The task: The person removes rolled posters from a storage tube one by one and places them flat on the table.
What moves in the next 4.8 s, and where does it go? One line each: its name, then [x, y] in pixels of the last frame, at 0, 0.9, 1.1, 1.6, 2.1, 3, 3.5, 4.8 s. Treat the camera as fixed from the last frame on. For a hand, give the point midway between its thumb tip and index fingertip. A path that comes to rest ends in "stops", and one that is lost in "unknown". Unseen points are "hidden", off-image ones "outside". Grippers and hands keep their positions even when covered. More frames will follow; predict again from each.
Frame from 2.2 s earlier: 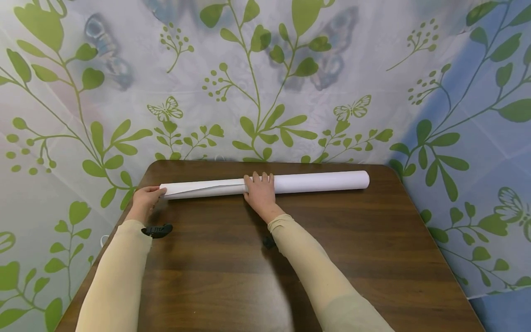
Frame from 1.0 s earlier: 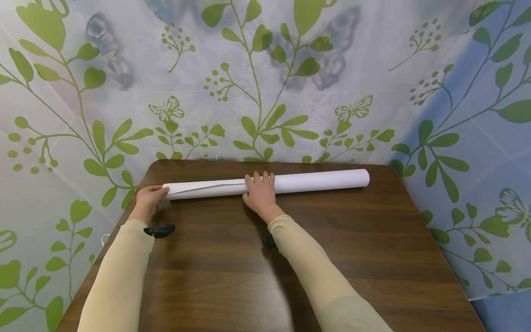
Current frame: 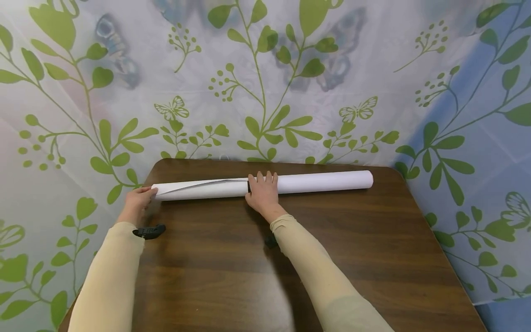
glossy photo poster with white back: [202, 189] [190, 179] [190, 178] [190, 176] [190, 171] [199, 164] [215, 168] [254, 200]
left hand: [157, 189] [142, 179] [142, 178] [141, 175] [141, 171] [148, 163] [164, 162] [212, 177]
right hand: [253, 183] [253, 184] [253, 184] [253, 183] [251, 180] [268, 159] [271, 159] [274, 201]

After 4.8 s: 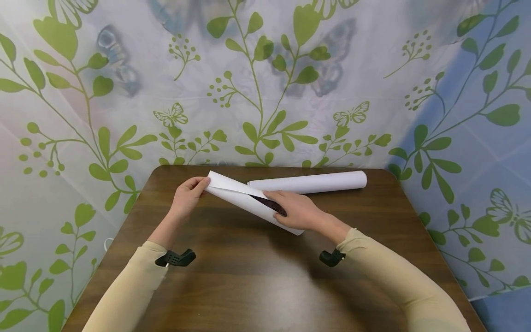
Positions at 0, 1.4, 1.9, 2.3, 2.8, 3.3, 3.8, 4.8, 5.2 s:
glossy photo poster with white back: [253, 202] [263, 207] [264, 210] [260, 208] [261, 201] [263, 201] [264, 201] [287, 213] [311, 234]
left hand: [212, 180] [221, 178] [221, 178] [221, 174] [226, 179] [239, 191] [238, 191] [255, 205] [280, 223]
right hand: [272, 203] [285, 195] [288, 197] [287, 198] [291, 193] [295, 190] [292, 195] [319, 206] [343, 225]

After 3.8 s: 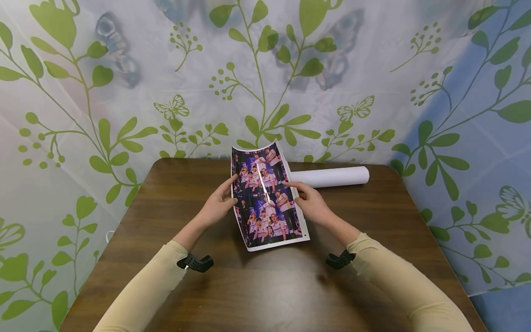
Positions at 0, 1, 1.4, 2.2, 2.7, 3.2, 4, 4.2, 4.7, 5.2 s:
glossy photo poster with white back: [266, 196] [289, 209] [313, 230] [350, 242] [359, 241] stops
left hand: [240, 186] [257, 200] [282, 219] [319, 229] [328, 230] [328, 231] [325, 231] [326, 232] [325, 232] [326, 227]
right hand: [294, 190] [322, 202] [346, 222] [379, 236] [388, 236] [390, 236] [388, 238] [389, 239] [388, 237] [385, 234]

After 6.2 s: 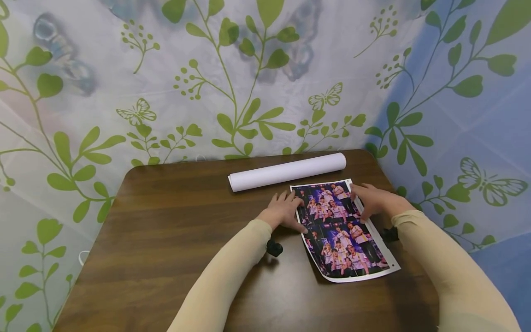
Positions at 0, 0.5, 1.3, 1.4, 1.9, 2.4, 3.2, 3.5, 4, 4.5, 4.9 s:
left hand: [309, 217] [307, 210] [307, 211] [307, 211] [307, 213] [315, 228] [322, 252] [322, 256] stops
right hand: [361, 212] [362, 212] [361, 211] [361, 211] [361, 212] [360, 217] [364, 236] [367, 245] [367, 246] unknown

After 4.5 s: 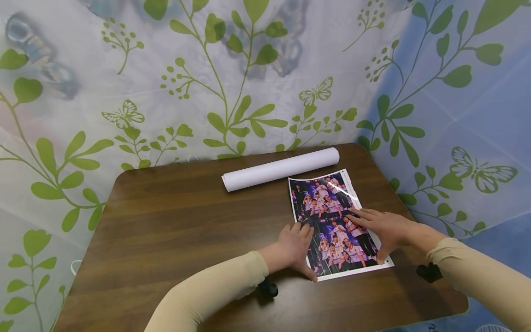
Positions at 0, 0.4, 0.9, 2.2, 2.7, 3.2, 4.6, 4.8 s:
left hand: [318, 254] [318, 254] [319, 253] [309, 215] [270, 189] [230, 178] [225, 181] [226, 181]

